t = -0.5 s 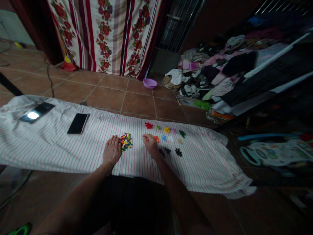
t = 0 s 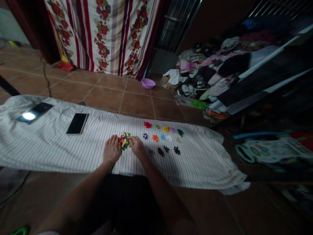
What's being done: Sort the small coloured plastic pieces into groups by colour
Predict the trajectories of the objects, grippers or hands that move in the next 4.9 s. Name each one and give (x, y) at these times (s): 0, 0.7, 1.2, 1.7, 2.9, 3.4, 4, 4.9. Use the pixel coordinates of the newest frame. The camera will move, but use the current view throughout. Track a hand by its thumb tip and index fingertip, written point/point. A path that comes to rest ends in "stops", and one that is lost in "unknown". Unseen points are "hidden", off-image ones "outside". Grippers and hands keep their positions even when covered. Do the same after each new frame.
small yellow plastic piece: hidden hidden (129, 140) (159, 130) (163, 128) hidden hidden hidden
small yellow plastic piece: hidden hidden hidden hidden hidden hidden (127, 134) (138, 132)
right hand: (131, 141)/(127, 139) (130, 144)/(127, 141) (133, 141)/(130, 140) (162, 132)/(161, 129) (164, 130)/(161, 129) (131, 135)/(128, 134) (129, 136)/(126, 135) (137, 134)/(136, 133)

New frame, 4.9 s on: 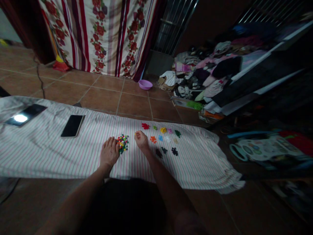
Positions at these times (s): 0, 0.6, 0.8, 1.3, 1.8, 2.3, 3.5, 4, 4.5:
small yellow plastic piece: (136, 133) (162, 131) (166, 132) hidden hidden hidden hidden hidden hidden
small yellow plastic piece: hidden hidden hidden hidden hidden hidden (130, 135) (159, 132) (167, 132)
right hand: (135, 136)/(134, 135) (164, 133)/(162, 131) (168, 133)/(167, 131) (167, 133)/(166, 133) (168, 134)/(166, 133) (138, 133)/(135, 132) (131, 137)/(129, 135) (160, 133)/(158, 132) (170, 133)/(168, 132)

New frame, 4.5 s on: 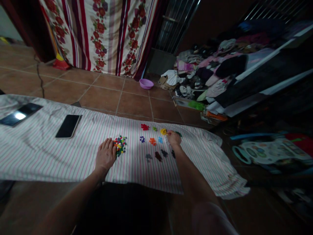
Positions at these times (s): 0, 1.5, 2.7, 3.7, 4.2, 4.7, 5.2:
small white plastic piece: hidden hidden (122, 141) (165, 142) (166, 142) hidden hidden
right hand: (170, 135)/(168, 134) (135, 138)/(132, 137) (123, 144)/(121, 143) (167, 143)/(166, 141) (168, 143)/(167, 145) (165, 144)/(163, 144) (120, 163)/(117, 163)

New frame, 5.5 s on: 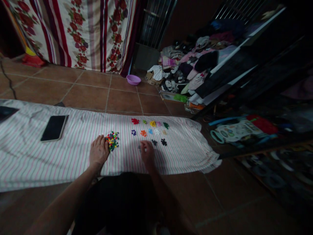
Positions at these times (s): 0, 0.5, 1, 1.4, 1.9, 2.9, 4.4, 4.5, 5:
right hand: (143, 145)/(140, 144) (162, 140)/(160, 140) (167, 142)/(165, 144) (167, 143)/(166, 145) (162, 140)/(159, 141) (157, 146)/(155, 147) (148, 148)/(145, 148) (148, 148)/(144, 147) (153, 145)/(149, 144)

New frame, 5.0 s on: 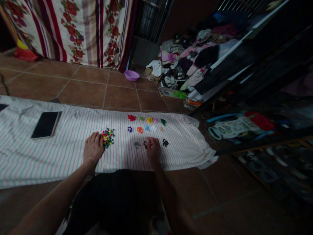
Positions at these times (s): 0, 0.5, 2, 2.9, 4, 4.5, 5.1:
small yellow plastic piece: hidden hidden (112, 142) (151, 123) hidden hidden hidden
right hand: (148, 142)/(145, 140) (134, 146)/(131, 141) (112, 143)/(111, 143) (151, 125)/(150, 123) (143, 123)/(141, 122) (107, 137)/(105, 136) (105, 137)/(104, 137)

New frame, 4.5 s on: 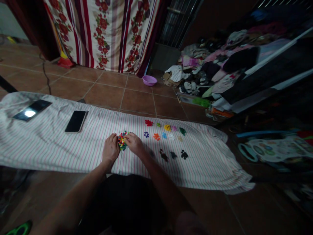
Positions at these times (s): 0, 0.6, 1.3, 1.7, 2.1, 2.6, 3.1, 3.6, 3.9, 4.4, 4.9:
small yellow plastic piece: hidden (122, 138) (140, 135) (160, 134) (173, 131) (169, 130) hidden hidden hidden hidden hidden
right hand: (125, 139)/(123, 139) (122, 140)/(122, 140) (140, 137)/(140, 135) (160, 134)/(159, 133) (174, 133)/(172, 131) (170, 132)/(168, 131) (169, 126)/(167, 125) (166, 125)/(165, 125) (167, 125)/(165, 125) (148, 132)/(145, 130) (123, 142)/(122, 142)

